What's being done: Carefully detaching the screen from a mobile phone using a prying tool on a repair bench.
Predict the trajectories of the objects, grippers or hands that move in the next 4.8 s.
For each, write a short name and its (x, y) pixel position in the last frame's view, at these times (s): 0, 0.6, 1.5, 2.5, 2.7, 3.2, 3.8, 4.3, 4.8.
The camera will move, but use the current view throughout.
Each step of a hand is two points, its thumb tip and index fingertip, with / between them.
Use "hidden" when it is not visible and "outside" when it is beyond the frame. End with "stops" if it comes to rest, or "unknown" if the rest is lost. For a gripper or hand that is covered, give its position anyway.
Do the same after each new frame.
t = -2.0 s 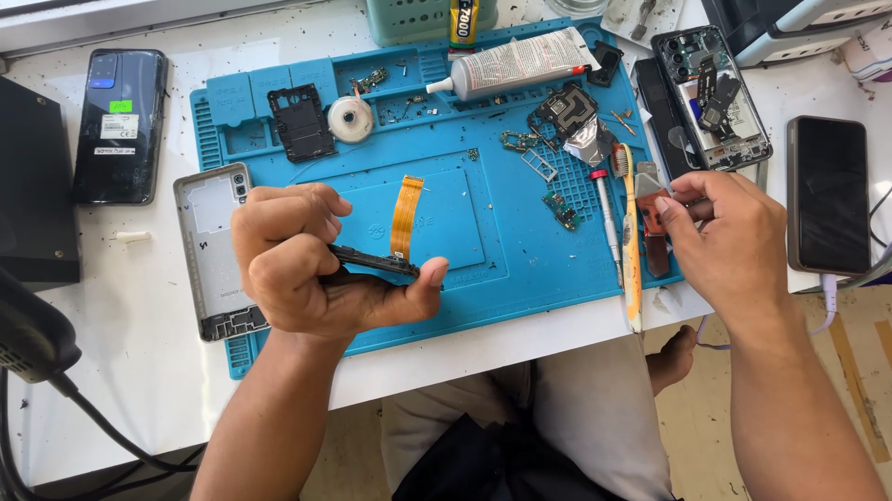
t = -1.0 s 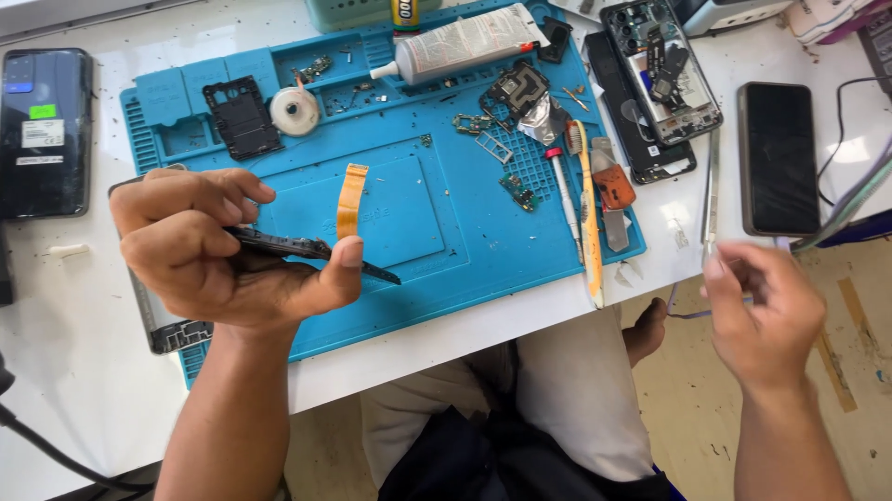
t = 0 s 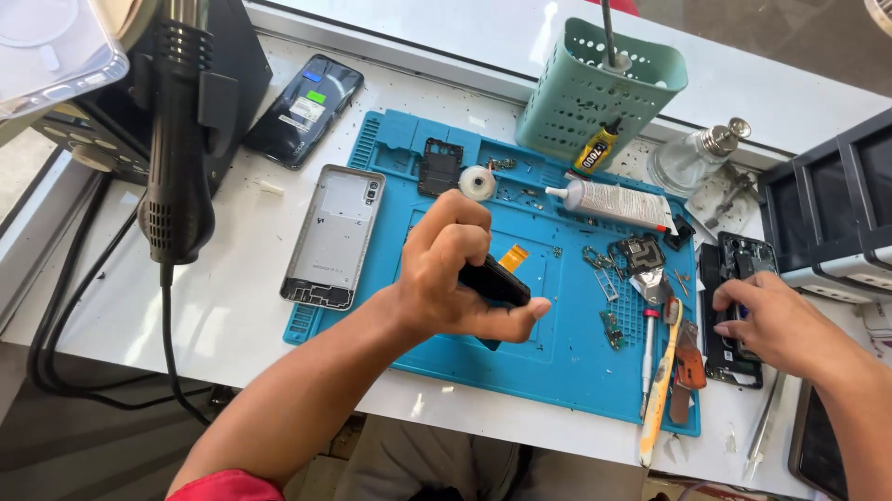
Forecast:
black phone with orange flex cable: (481, 281) (485, 277) (495, 276) (511, 294) (527, 292) (563, 301) (542, 284) stops
thin translucent plastic pry tool: hidden hidden hidden (775, 314) (750, 343) (736, 361) (692, 337) (675, 347) (673, 354)
opened phone with exposed battery and circuits: (753, 285) (752, 288) (761, 308) (770, 303) stops
left hand: (546, 308)/(476, 261) (544, 304)/(477, 259) (546, 305)/(479, 257) (563, 326)/(502, 278) (579, 325)/(530, 274) (605, 323)/(564, 283) (590, 316)/(538, 262) (590, 323)/(531, 270) (590, 329)/(534, 273)
right hand: (723, 324)/(721, 318) (725, 323)/(716, 298) (739, 320)/(730, 325) (793, 306)/(814, 298) (763, 342)/(768, 333) (754, 370)/(776, 382) (698, 348)/(711, 334) (673, 353)/(692, 339) (663, 362)/(674, 358)

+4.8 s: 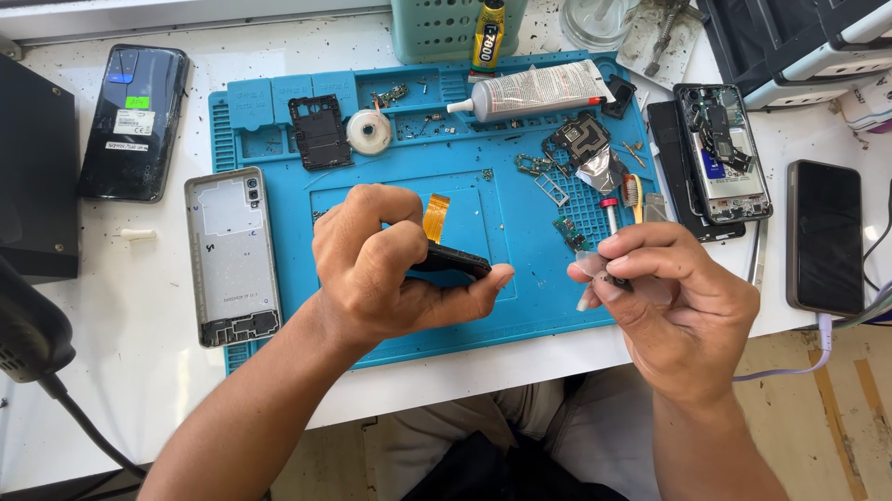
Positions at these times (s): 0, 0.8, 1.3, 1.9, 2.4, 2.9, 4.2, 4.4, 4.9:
black phone with orange flex cable: (438, 259) (437, 259) (443, 269) (464, 320) (469, 326) (466, 322) (473, 304) stops
thin translucent plastic pry tool: (610, 271) (599, 274) (574, 299) (538, 334) (523, 345) (509, 342) (569, 278) (569, 280) (589, 264)
left hand: (509, 279)/(416, 246) (507, 277)/(411, 242) (508, 279)/(421, 256) (511, 329)/(467, 329) (512, 334)/(465, 342) (500, 333)/(465, 335) (528, 310)/(466, 312) (527, 309)/(459, 304) (529, 309)/(450, 305)
right hand: (602, 284)/(613, 275) (587, 289)/(597, 276) (606, 312)/(608, 296) (555, 348)/(545, 323) (538, 360)/(550, 348) (531, 360)/(522, 337) (598, 285)/(567, 294) (598, 281)/(556, 279) (610, 282)/(576, 230)

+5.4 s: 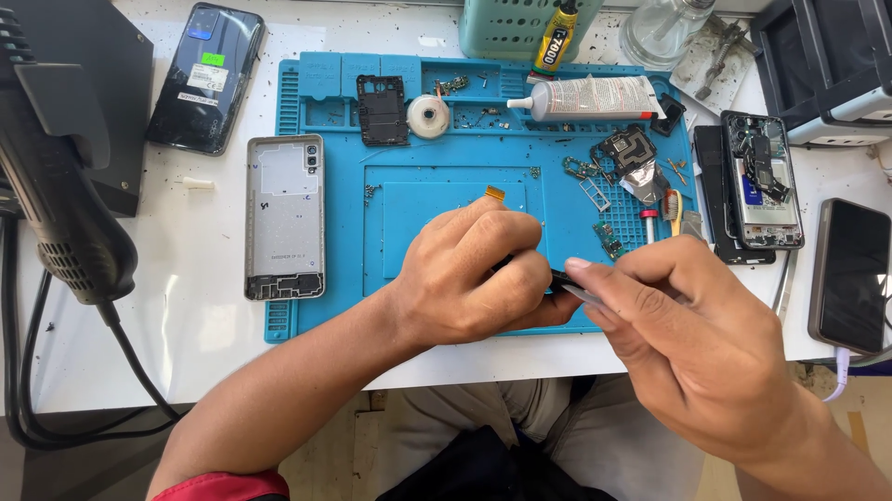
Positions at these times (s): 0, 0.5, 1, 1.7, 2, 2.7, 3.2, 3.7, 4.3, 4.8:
black phone with orange flex cable: (530, 271) (517, 268) (512, 261) (500, 248) (499, 240) (494, 231) (485, 224) (491, 223) (519, 247) (555, 264)
thin translucent plastic pry tool: (585, 296) (566, 284) (562, 278) (549, 260) (539, 249) (523, 219) (517, 216) hidden hidden (606, 268)
left hand: (580, 296)/(524, 273) (572, 285)/(518, 273) (572, 277)/(513, 273) (566, 289)/(511, 253) (560, 274)/(502, 246) (554, 252)/(490, 237) (544, 237)/(496, 234) (544, 229)/(501, 231) (563, 255)/(516, 258) (611, 289)/(572, 207)
right hand: (610, 303)/(586, 263) (590, 294)/(580, 270) (578, 288)/(575, 271) (567, 268)/(563, 256) (562, 250)/(556, 245) (540, 214)/(541, 223) (533, 213)/(528, 214) (544, 213)/(543, 230) (575, 248)/(586, 265) (628, 280)/(624, 276)

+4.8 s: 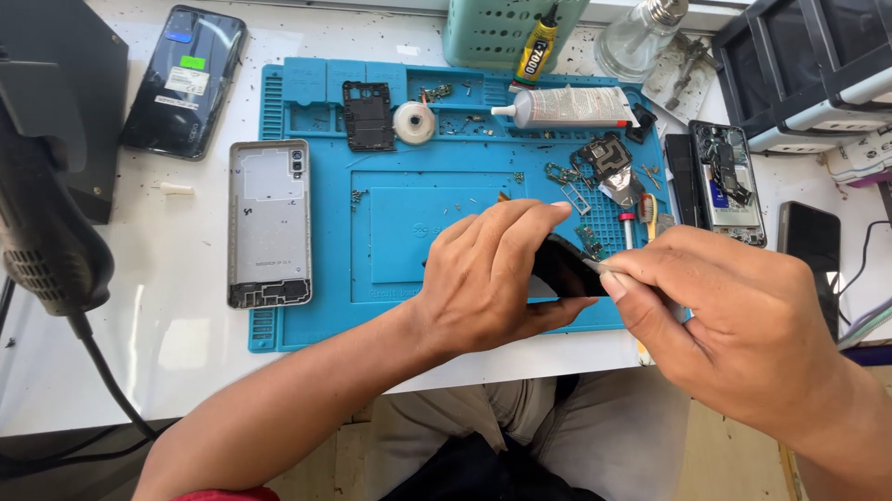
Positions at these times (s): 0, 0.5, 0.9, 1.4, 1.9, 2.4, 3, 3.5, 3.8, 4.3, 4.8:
black phone with orange flex cable: (546, 264) (547, 272) (547, 272) (559, 278) (556, 279) (555, 271) (538, 274) stops
thin translucent plastic pry tool: (596, 266) (611, 276) (612, 272) (623, 286) (626, 289) (621, 281) (602, 274) (596, 280) (602, 283) stops
left hand: (600, 288)/(562, 208) (595, 303)/(569, 199) (594, 302)/(573, 202) (596, 298)/(588, 217) (589, 291)/(592, 219) (585, 279)/(585, 208) (605, 308)/(577, 213) (601, 293)/(567, 232) (601, 290)/(571, 230) stops
right hand: (618, 277)/(613, 274) (644, 280)/(638, 288) (636, 278)/(637, 285) (641, 291)/(653, 306) (646, 297)/(652, 308) (638, 283)/(670, 312) (618, 285)/(624, 291) (614, 289)/(636, 311) (621, 295)/(635, 314) (622, 299)/(637, 315) (623, 302)/(633, 315)

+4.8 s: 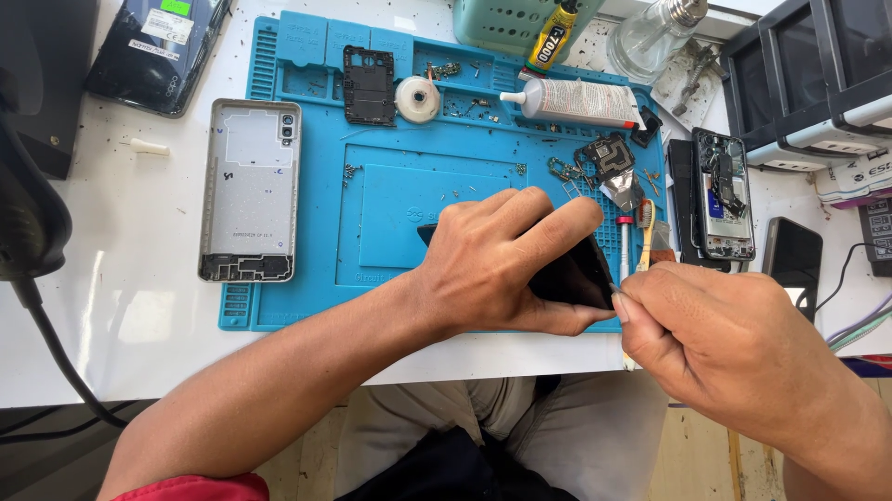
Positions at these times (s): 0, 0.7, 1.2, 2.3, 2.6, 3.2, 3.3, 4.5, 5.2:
black phone with orange flex cable: (549, 271) (552, 274) (551, 268) (534, 239) (525, 237) (540, 282) (537, 288) (545, 272) (529, 250)
thin translucent plastic pry tool: (615, 289) (621, 294) (619, 290) (594, 258) (584, 255) (580, 322) (574, 330) (588, 307) hidden
left hand: (605, 289)/(584, 225) (612, 297)/(595, 228) (611, 294)/(592, 218) (601, 278)/(562, 255) (586, 263)/(546, 248) (593, 322)/(551, 299) (587, 326)/(542, 306) (601, 290)/(556, 284) (597, 295)/(546, 261)
right hand: (632, 309)/(640, 322) (637, 311)/(639, 327) (636, 307)/(631, 311) (609, 273)/(608, 283) (600, 268)/(599, 281) (600, 341)/(585, 331) (595, 353)/(577, 334) (610, 326)/(604, 316) (583, 291)/(610, 316)

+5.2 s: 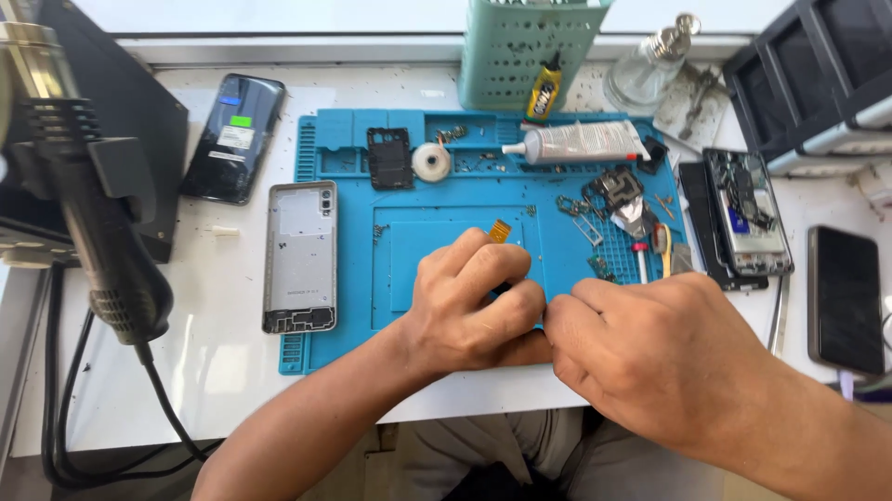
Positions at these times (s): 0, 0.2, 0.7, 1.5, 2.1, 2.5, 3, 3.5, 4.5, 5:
thin translucent plastic pry tool: hidden hidden hidden (565, 294) (565, 298) (609, 302) (559, 303) stops
left hand: (561, 331)/(524, 302) (558, 341)/(520, 301) (563, 320)/(521, 301) (544, 283)/(519, 284) (558, 287)/(515, 280) (558, 281)/(510, 273) (559, 308)/(515, 290) (553, 298)/(519, 290) (560, 341)/(517, 304) (564, 321)/(513, 287)
right hand: (573, 324)/(600, 346) (567, 317)/(594, 339) (574, 316)/(593, 328) (577, 312)/(606, 330) (579, 313)/(567, 323) (626, 318)/(612, 309) (579, 322)/(576, 312) (574, 327)/(579, 318) (577, 325)/(605, 343) (578, 321)/(586, 335)

